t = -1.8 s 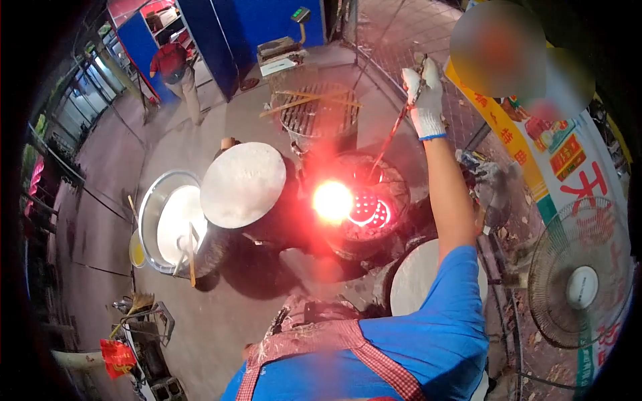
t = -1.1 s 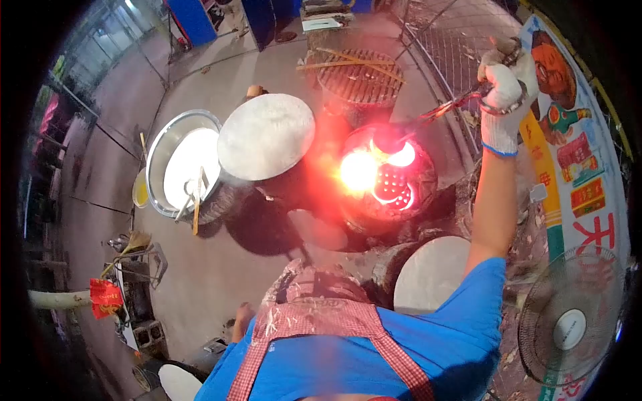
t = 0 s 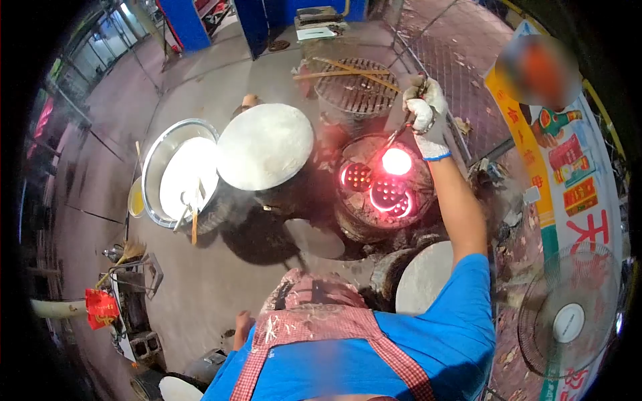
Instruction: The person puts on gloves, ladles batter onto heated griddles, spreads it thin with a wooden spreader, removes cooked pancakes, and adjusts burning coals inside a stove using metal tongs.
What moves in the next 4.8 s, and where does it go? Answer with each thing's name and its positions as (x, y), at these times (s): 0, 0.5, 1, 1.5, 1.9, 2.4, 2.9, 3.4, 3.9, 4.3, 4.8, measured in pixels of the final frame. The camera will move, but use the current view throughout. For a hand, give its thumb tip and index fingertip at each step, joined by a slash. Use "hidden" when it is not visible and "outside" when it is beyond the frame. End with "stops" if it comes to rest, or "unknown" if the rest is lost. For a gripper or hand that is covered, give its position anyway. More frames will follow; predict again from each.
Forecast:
long metal tongs: (403, 128) (425, 118) (486, 139) (464, 133) (479, 125) (453, 116) (434, 122) (427, 127) (401, 132) (423, 117) (405, 125)
honeycomb coal briquette: (357, 177) (357, 177) (357, 177) (357, 177) (357, 177) (357, 177) (357, 177) (357, 177) (358, 176) (364, 153) (359, 177)
left hand: (249, 311)/(251, 310) (249, 304)/(250, 301) (251, 295)/(251, 293) (247, 300)/(248, 299) (245, 300)/(246, 298) (247, 305)/(247, 303) (245, 305)/(247, 304) (247, 295)/(248, 294) (248, 305)/(250, 305) stops
right hand: (411, 99)/(413, 80) (449, 76)/(445, 59) (546, 88)/(532, 66) (495, 78)/(488, 56) (528, 79)/(515, 74) (488, 76)/(479, 72) (460, 82)/(452, 80) (464, 85)/(464, 66) (422, 90)/(423, 73) (448, 83)/(451, 62) (416, 93)/(416, 75)

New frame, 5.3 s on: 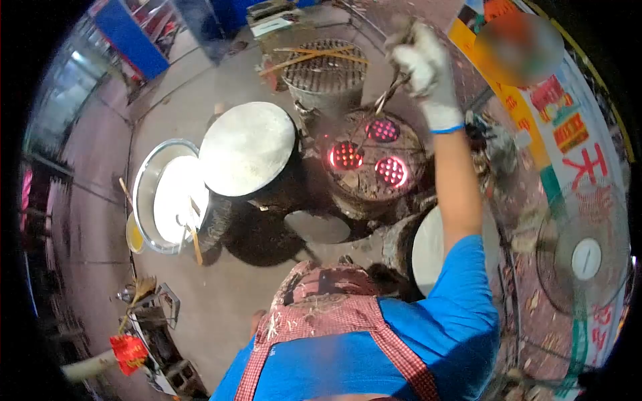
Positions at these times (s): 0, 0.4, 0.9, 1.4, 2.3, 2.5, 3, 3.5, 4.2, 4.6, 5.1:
long metal tongs: (387, 95) (391, 231) hidden hidden hidden hidden hidden hidden hidden hidden hidden
round metal griddle plate: (317, 226) (317, 226) (317, 226) (320, 224) (342, 202) (370, 142) (374, 153) stops
long wooden spreader: (195, 236) (195, 236) (195, 236) (195, 236) (195, 236) (195, 236) (195, 236) (195, 236) (195, 236) (182, 204) (171, 221)
small brown heat pad: hidden hidden hidden hidden (375, 193) (432, 140) (433, 154) hidden hidden hidden hidden
left hand: (264, 311)/(263, 308) (233, 292)/(234, 292) (214, 326)/(214, 329) (218, 323)/(218, 326) (232, 286)/(233, 287) (247, 280)/(248, 282) (259, 286)/(261, 289) (248, 279)/(251, 281) (178, 240)/(184, 246) (175, 235)/(175, 236) (171, 238)/(172, 238)
right hand: (402, 56)/(398, 41) (410, 226)/(418, 208) (372, 224)/(385, 216) (316, 214)/(316, 210) (372, 203)/(382, 195) (428, 139)/(428, 135) (431, 147)/(429, 150) (506, 143)/(511, 144) (191, 240)/(195, 243) (188, 219)/(194, 209) (174, 224)/(181, 219)

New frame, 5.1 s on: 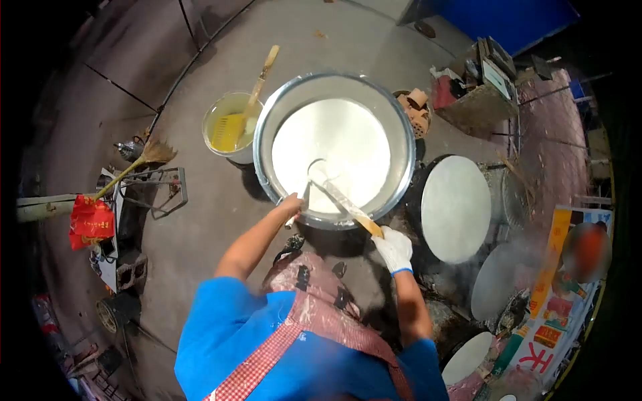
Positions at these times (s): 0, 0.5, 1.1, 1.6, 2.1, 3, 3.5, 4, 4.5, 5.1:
metal ladle: (306, 190) (344, 160) (332, 171) (425, 230) (486, 322) (533, 270) (475, 267) (480, 273) (463, 277) (437, 283)
long wooden spreader: (349, 208) (395, 196) (381, 208) (422, 272) (453, 343) (502, 314) (507, 289) (507, 308) (506, 287) (515, 295)
left hand: (305, 201)/(302, 199) (341, 177)/(338, 180) (322, 179)/(321, 178) (411, 239)/(409, 241) (486, 323)/(487, 330) (513, 281)/(528, 274) (453, 278)/(469, 270) (460, 289)/(472, 278) (445, 302)/(453, 287) (420, 313)/(425, 296)
right hand: (376, 237)/(383, 237) (403, 256)/(414, 246) (396, 260)/(398, 254) (413, 325)/(416, 317) (436, 378)/(435, 376) (489, 327)/(489, 326) (492, 311)/(492, 309) (492, 321)/(491, 317) (497, 318)/(494, 316) (509, 316)/(507, 312)

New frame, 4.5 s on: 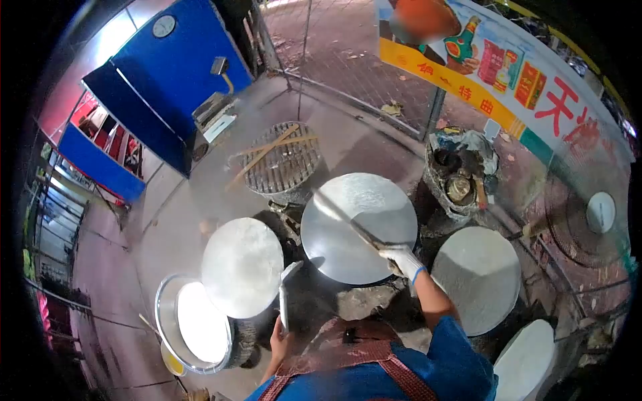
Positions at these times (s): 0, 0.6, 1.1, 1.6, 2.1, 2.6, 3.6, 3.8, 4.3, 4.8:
metal ladle: (283, 298) (286, 321) (282, 331) (283, 336) (272, 345) (254, 351) (270, 349) (275, 347) (293, 339) (266, 332)
long wooden spreader: (349, 222) (377, 197) (343, 220) (351, 238) (359, 263) (322, 290) (376, 275) (378, 281) (401, 220) (389, 263)
left hand: (290, 333)/(280, 316) (295, 356)/(285, 341) (295, 362)/(283, 349) (297, 368)/(285, 355) (283, 377)/(274, 364) (255, 382)/(251, 365) (267, 382)/(266, 364) (270, 379)/(269, 362) (290, 374)/(288, 358) (267, 366)/(266, 357)
right hand: (387, 251)/(386, 252) (402, 221)/(398, 221) (393, 230)/(394, 233) (399, 236)/(403, 238) (417, 263)/(422, 263) (340, 333)/(348, 325) (376, 307)/(384, 300) (383, 318)/(390, 311) (406, 257)/(410, 253) (395, 287)/(395, 284)

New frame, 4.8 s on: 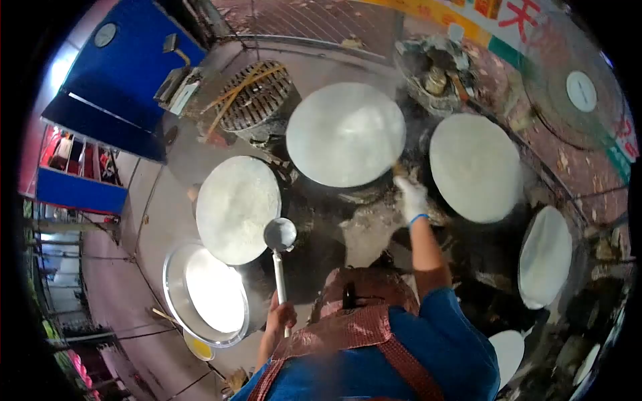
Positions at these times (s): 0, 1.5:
metal ladle: (278, 263) (323, 232)
long wooden spreader: (386, 152) (368, 192)
left hand: (288, 302)/(285, 292) (316, 252)/(323, 249)
right hand: (399, 175)/(398, 174) (392, 260)/(401, 249)

